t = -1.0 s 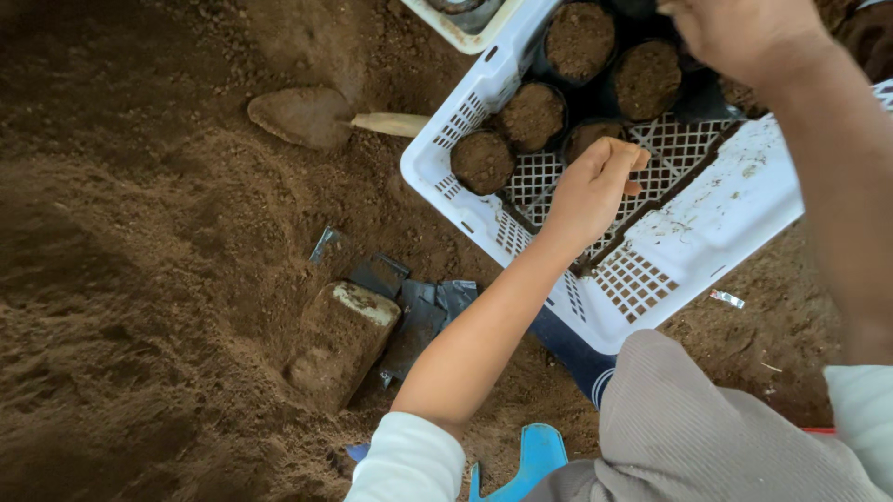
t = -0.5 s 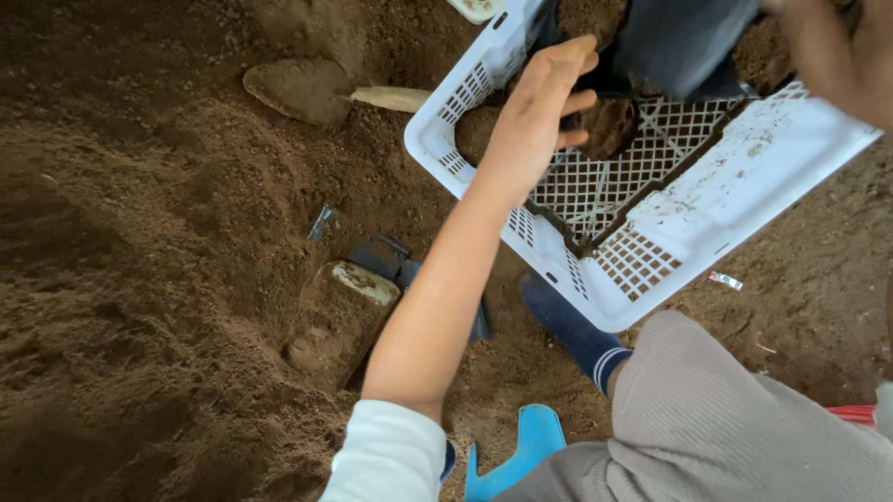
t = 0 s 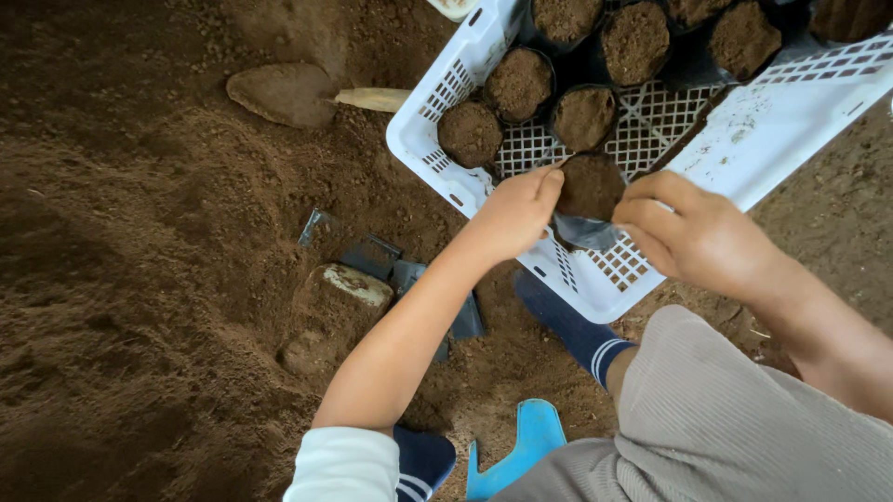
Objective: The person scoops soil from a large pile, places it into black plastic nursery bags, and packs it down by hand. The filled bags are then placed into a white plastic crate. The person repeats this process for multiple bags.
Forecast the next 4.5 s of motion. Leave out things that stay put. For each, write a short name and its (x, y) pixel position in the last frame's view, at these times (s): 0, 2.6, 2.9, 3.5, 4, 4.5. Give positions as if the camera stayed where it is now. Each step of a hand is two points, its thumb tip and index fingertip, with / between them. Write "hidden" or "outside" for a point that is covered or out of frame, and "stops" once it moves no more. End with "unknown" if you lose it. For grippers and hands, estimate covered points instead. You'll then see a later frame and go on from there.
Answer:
soil-filled black nursery bag: (589, 198) (597, 230) stops
soil-filled black nursery bag: (635, 43) (635, 43) (635, 43) (635, 43) (635, 43) (631, 62)

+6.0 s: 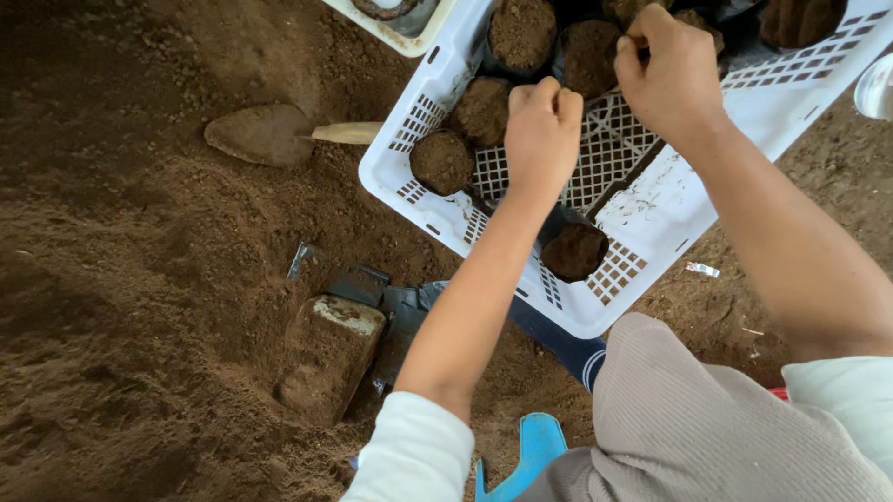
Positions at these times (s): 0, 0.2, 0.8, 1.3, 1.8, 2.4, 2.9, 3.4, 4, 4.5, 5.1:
soil-filled black nursery bag: (573, 247) (573, 247) (573, 247) (573, 247) (576, 249) (568, 164) (549, 134) stops
empty black plastic nursery bag: hidden hidden hidden hidden hidden hidden hidden hidden (424, 329) (429, 298) (259, 475)
left hand: (571, 91)/(566, 92) (579, 101)/(569, 97) (542, 146)/(524, 149) (525, 144)/(500, 127) (575, 228)/(546, 208) (553, 135)/(549, 123) (549, 99)/(539, 85) (504, 141)/(517, 126) (347, 358)/(352, 341) (410, 332)/(406, 316) (273, 468)/(284, 450)
right hand: (630, 44)/(639, 46) (626, 47)/(638, 51) (593, 138)/(586, 134) (544, 161)/(536, 148) (610, 240)/(624, 215) (607, 145)/(625, 153) (588, 194)/(590, 194) (558, 230)/(532, 199) (428, 297)/(419, 286) (445, 266)/(444, 241) (270, 413)/(243, 400)

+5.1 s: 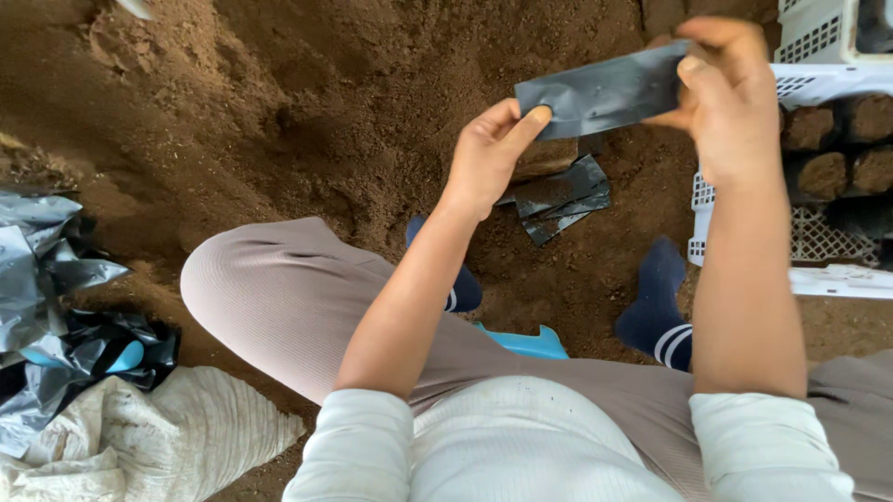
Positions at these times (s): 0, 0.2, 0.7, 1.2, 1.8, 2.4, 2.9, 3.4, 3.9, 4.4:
empty black plastic nursery bag: (603, 92) (553, 101) (474, 96) (479, 93) (493, 100) (512, 115) (513, 89) (508, 101) (504, 115) (503, 122)
left hand: (543, 116)/(547, 120) (539, 120)/(524, 132) (517, 131)/(521, 92) (518, 131)/(527, 90) (523, 134)/(531, 97) (501, 121)/(499, 108) (479, 123)/(465, 94) (482, 123)/(462, 100) (491, 123)/(465, 121) (484, 124)/(465, 130)
right hand: (682, 68)/(690, 44) (594, 95)/(609, 85) (520, 119)/(533, 106) (532, 115)/(542, 104) (546, 119)/(552, 118) (551, 116)/(556, 117) (567, 100)/(568, 75) (526, 106)/(563, 120) (519, 106)/(547, 120) (524, 110)/(547, 132)

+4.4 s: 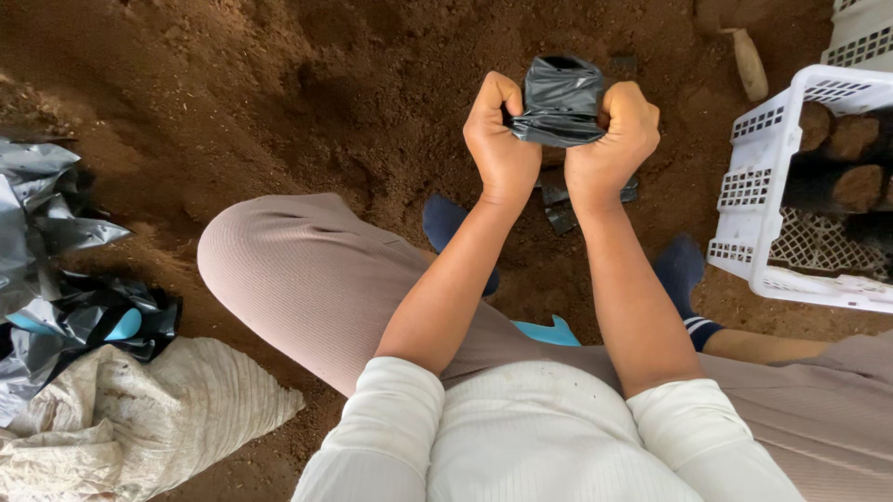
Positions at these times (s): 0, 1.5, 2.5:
empty black plastic nursery bag: (560, 103) (511, 93) (495, 74)
left hand: (533, 103)/(515, 109) (485, 105)/(474, 96) (464, 94)/(474, 65)
right hand: (579, 92)/(603, 119) (540, 102)/(555, 101) unknown

